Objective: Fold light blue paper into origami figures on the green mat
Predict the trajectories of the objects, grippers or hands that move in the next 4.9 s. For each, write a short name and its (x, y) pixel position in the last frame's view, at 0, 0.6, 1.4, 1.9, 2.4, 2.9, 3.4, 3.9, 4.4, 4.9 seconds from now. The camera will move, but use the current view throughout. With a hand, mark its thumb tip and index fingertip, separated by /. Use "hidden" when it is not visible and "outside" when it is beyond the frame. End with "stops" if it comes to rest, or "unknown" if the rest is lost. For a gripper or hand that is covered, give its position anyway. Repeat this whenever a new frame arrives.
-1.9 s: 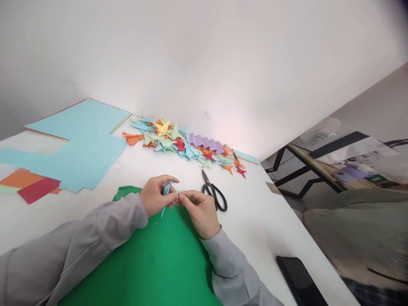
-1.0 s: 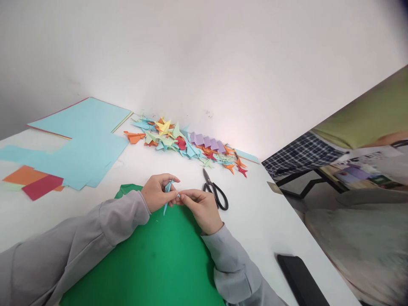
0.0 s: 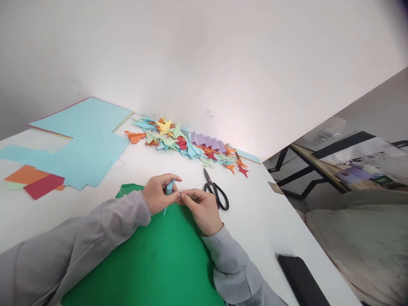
right hand: (180, 193)/(176, 196) (183, 194)/(177, 194) (183, 194)/(180, 196) (181, 197)/(178, 191) (190, 188)/(184, 193) (185, 189)/(181, 199) (182, 192)/(180, 199) stops

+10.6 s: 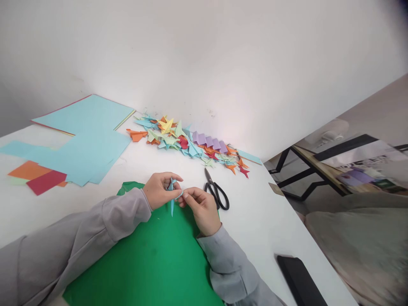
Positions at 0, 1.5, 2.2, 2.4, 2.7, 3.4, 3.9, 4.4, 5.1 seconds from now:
light blue origami figure: (171, 190) (171, 190) (171, 192) (171, 192) (172, 192) (170, 189) (172, 184) (182, 179) (178, 195)
left hand: (184, 193)/(184, 182) (183, 191)/(182, 180) (184, 188)/(182, 179) (182, 187)/(182, 179) (181, 191)/(183, 180) (182, 189)/(181, 177) (184, 187)/(180, 164) (171, 160)/(178, 172) (186, 203)/(185, 191)
right hand: (182, 192)/(181, 198) (184, 190)/(183, 196) (182, 192)/(183, 191) (182, 193)/(181, 194) (183, 193)/(180, 196) (182, 195)/(181, 203) (177, 198)/(174, 201) (194, 186)/(188, 186) (191, 188)/(186, 188)

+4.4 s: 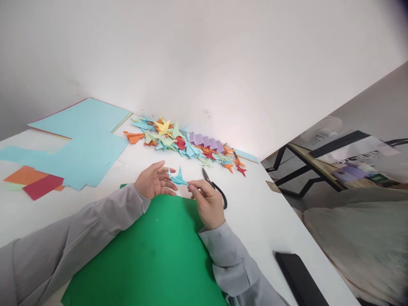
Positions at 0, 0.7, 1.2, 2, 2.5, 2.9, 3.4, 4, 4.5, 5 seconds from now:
light blue origami figure: (179, 179) (175, 195) (178, 196) (172, 190) (172, 191) (170, 192) stops
left hand: (167, 161)/(175, 172) (182, 202)/(182, 191) (186, 198)/(186, 191) (183, 197)/(181, 190) (181, 201)/(181, 191) (181, 199)/(178, 194) (182, 198)/(178, 194) (181, 199)/(179, 194) (180, 197)/(179, 193) (180, 195)/(180, 193)
right hand: (191, 185)/(185, 185) (188, 188)/(182, 188) (189, 186)/(190, 185) (182, 193)/(180, 193) (182, 195)/(180, 198) (181, 195)/(180, 197) (180, 195)/(180, 197) (179, 198)/(179, 198) (179, 196)/(180, 198) (178, 193)/(180, 197)

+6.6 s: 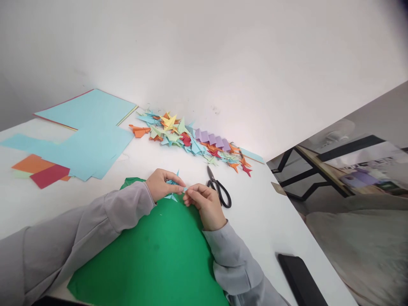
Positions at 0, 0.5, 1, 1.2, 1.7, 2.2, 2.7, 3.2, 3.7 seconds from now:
light blue origami figure: (175, 187) (175, 187) (175, 188) (175, 187) (176, 188) (177, 189) (175, 189) (177, 193) (179, 198)
right hand: (187, 189)/(186, 194) (183, 191)/(183, 196) (184, 191)/(184, 197) (185, 191)/(185, 196) (187, 193)/(187, 198) (186, 193)/(186, 197) (187, 193)/(185, 199) (188, 193)/(185, 197) (193, 201)/(183, 194)

